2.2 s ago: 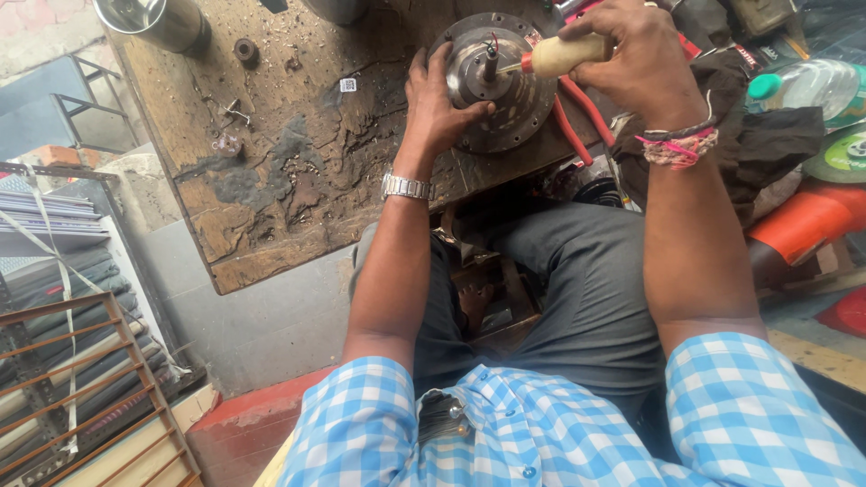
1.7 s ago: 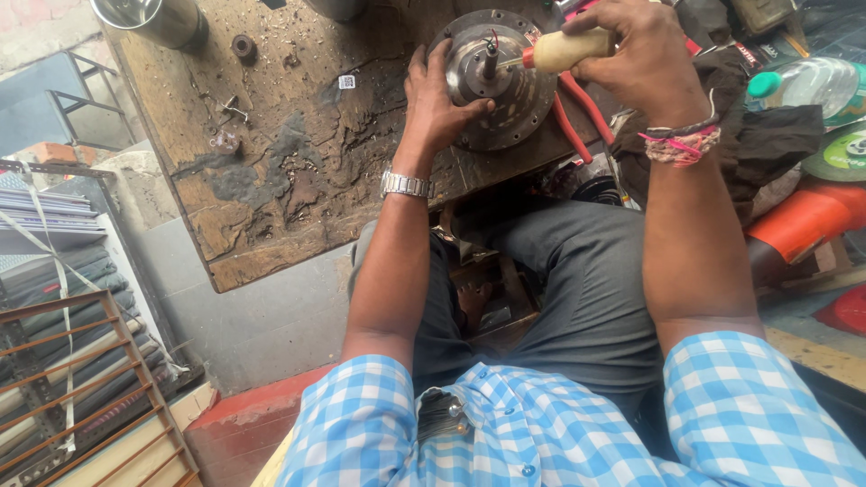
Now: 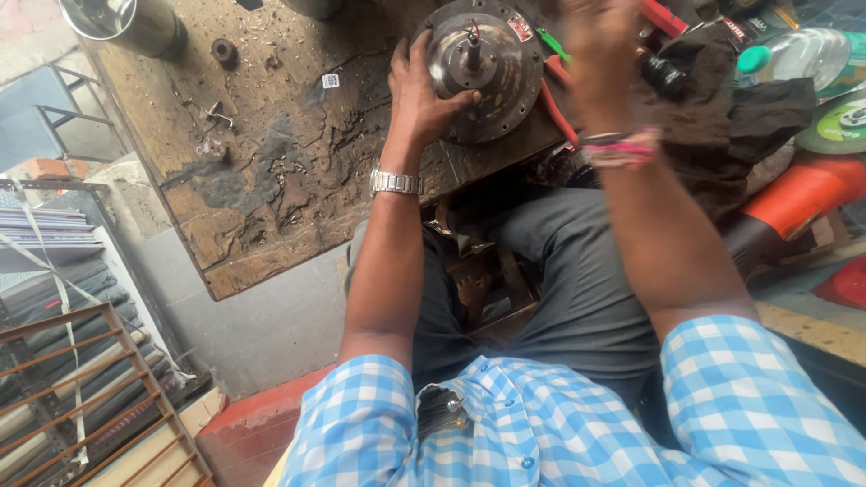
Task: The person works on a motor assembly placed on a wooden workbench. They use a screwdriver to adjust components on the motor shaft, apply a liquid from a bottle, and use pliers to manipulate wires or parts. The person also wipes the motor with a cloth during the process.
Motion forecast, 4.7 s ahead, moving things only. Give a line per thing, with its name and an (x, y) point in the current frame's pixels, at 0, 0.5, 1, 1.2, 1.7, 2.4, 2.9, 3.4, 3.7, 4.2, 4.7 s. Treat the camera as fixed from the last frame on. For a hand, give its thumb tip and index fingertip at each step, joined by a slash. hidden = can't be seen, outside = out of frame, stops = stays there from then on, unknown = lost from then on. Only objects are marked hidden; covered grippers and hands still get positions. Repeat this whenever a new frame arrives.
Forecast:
round metal motor assembly: (480, 70) (472, 80) (467, 78) (463, 78) (465, 79) (462, 72) (461, 69) (478, 68) stops
yellow oil bottle with red cap: hidden (596, 50) (596, 50) (596, 50) (596, 50) (596, 50) (596, 50) (596, 50) (589, 40) (540, 27) (533, 33)
left hand: (478, 101)/(425, 28) (475, 104)/(427, 33) (470, 100)/(420, 28) (468, 97)/(420, 27) (468, 102)/(412, 28) (466, 101)/(406, 17) (466, 100)/(410, 16) (468, 94)/(411, 13) (469, 94)/(411, 11) (471, 96)/(416, 18) (470, 95)/(417, 18)

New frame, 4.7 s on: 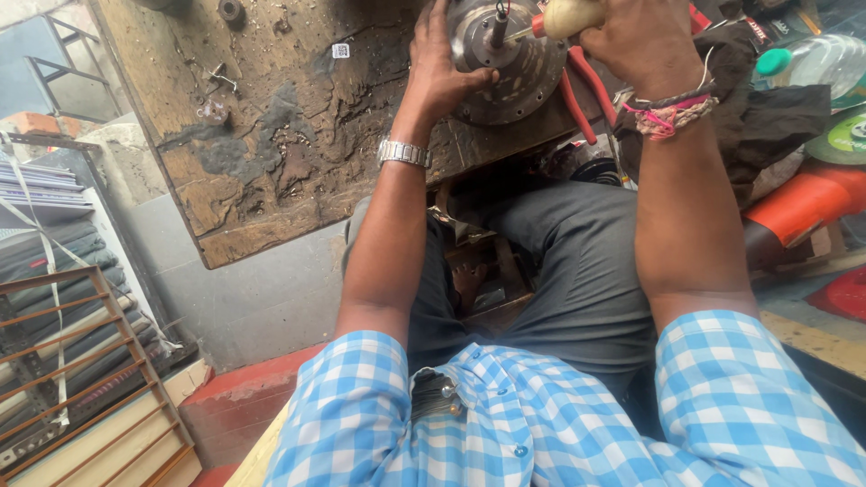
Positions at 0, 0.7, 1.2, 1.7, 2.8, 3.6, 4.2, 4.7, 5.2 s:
yellow oil bottle with red cap: (571, 16) (570, 16) (628, 22) (622, 41) stops
left hand: (492, 80)/outside (493, 80)/outside (493, 80)/outside (497, 73)/outside (493, 78)/outside (494, 81)/outside (494, 82)/outside (528, 85)/outside (494, 98)/outside
right hand: (595, 30)/outside (593, 31)/(595, 5) (625, 37)/(653, 17) unknown

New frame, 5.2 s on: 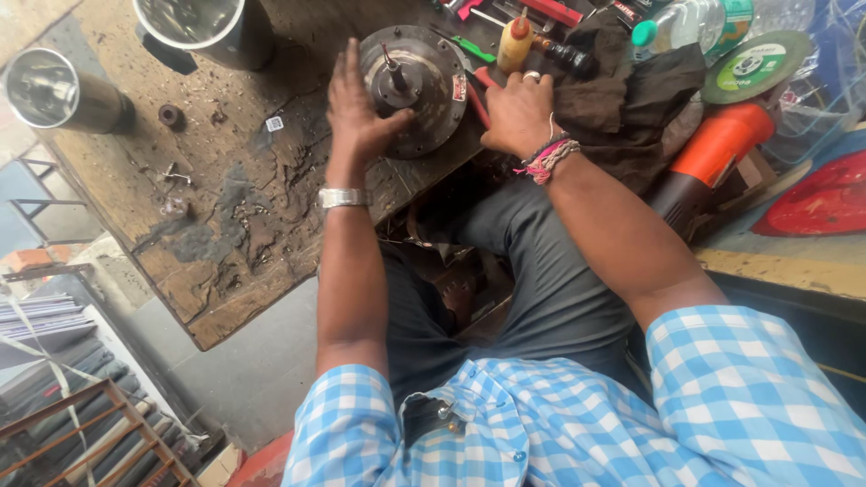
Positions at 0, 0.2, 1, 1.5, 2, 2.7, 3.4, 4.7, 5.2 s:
round metal motor assembly: (409, 91) (403, 95) (358, 102) (356, 103) (355, 103) (365, 109) (371, 97) (390, 101) (389, 97)
red-handled pliers: (482, 92) (477, 93) (469, 71) (426, 93) (429, 89) (457, 89) (438, 96) (479, 71) (479, 71)
left hand: (416, 124)/(346, 40) (415, 79)/(336, 35) (334, 74)/(266, 68) (337, 74)/(263, 70) (337, 78)/(259, 75) (359, 78)/(274, 64) (371, 72)/(290, 53) (336, 83)/(326, 78) (333, 85)/(327, 82)
right hand: (491, 137)/(502, 103) (485, 136)/(497, 90) (464, 91)/(481, 63) (441, 121)/(444, 95) (444, 127)/(452, 93) (453, 129)/(489, 82) (436, 87)/(438, 49) (372, 87)/(356, 64) (368, 96)/(368, 63)

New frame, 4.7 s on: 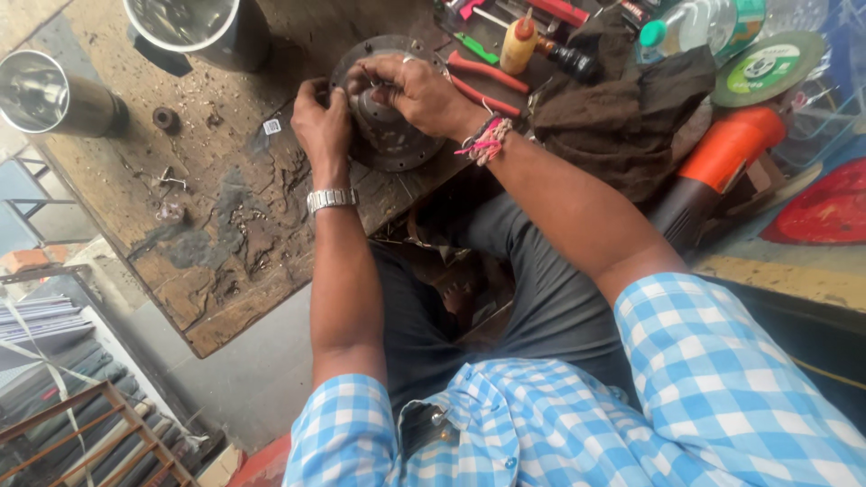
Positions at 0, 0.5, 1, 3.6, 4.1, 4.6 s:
long flat red tool: (558, 9) (558, 9) (558, 9) hidden hidden (507, 99)
left hand: (334, 85)/(324, 79) (331, 87)/(325, 83) (333, 87)/(327, 84) (351, 80)/(325, 63) (339, 72)/(322, 61) (322, 80)/(317, 82)
right hand: (372, 92)/(355, 69) (367, 102)/(368, 67) (365, 107)/(393, 73) unknown

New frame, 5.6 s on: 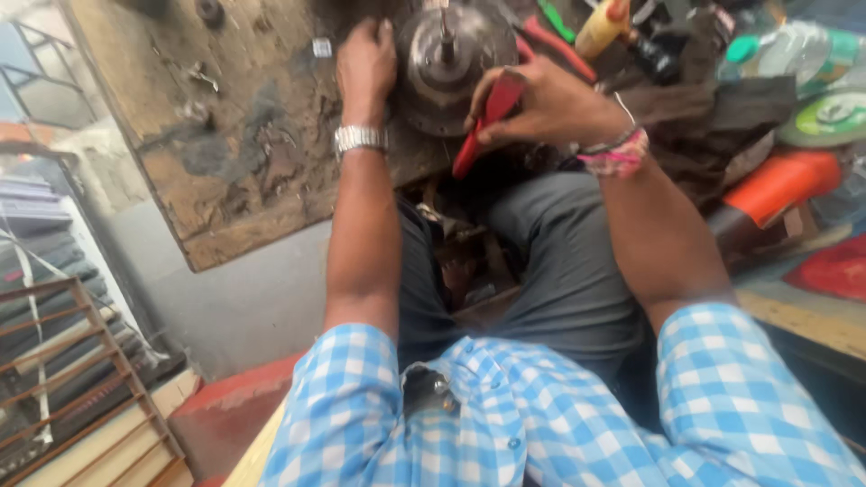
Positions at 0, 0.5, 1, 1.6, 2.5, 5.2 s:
round metal motor assembly: (455, 68) (459, 65) (462, 63) (455, 64) (452, 67) (444, 108)
long flat red tool: (489, 122) (574, 81) (687, 27) (687, 27) (687, 27) hidden
left hand: (388, 23)/(382, 26) (391, 13)/(376, 15) (396, 11)/outside (395, 17)/(369, 2) (395, 18)/(369, 7) (471, 31)/outside

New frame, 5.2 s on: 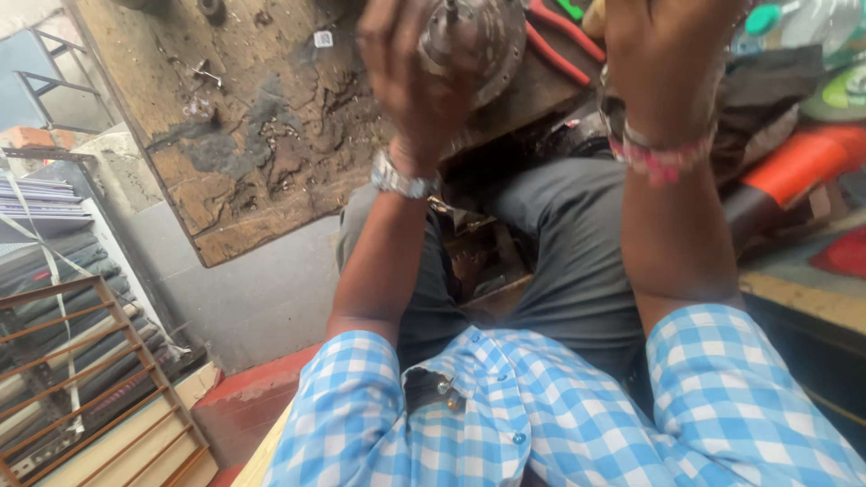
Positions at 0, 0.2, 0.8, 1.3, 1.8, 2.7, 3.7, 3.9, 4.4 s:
red-handled pliers: (558, 41) (549, 49) (532, 65) (559, 80) (720, 148) (749, 224) (728, 220) (735, 227) (739, 216)
screwdriver with red and green handle: hidden (495, 72) (542, 108) (565, 131) (560, 142) (561, 144) (620, 152) (623, 143) (601, 169)
left hand: (458, 33)/(426, 0) (552, 76)/(552, 27) (606, 108)/(602, 70) (635, 133)/(625, 83) (633, 155)/(627, 104) (628, 157)/(623, 117) (691, 185)/(685, 132) (695, 182)/(691, 134) (683, 192)/(658, 180)
right hand: outside (589, 63)/(617, 36) (527, 92)/(537, 68) (587, 111)/(587, 84) (674, 180)/(694, 135) (697, 224)/(786, 190) (668, 228)/(700, 193) (673, 231)/(704, 195) (677, 222)/(735, 183)

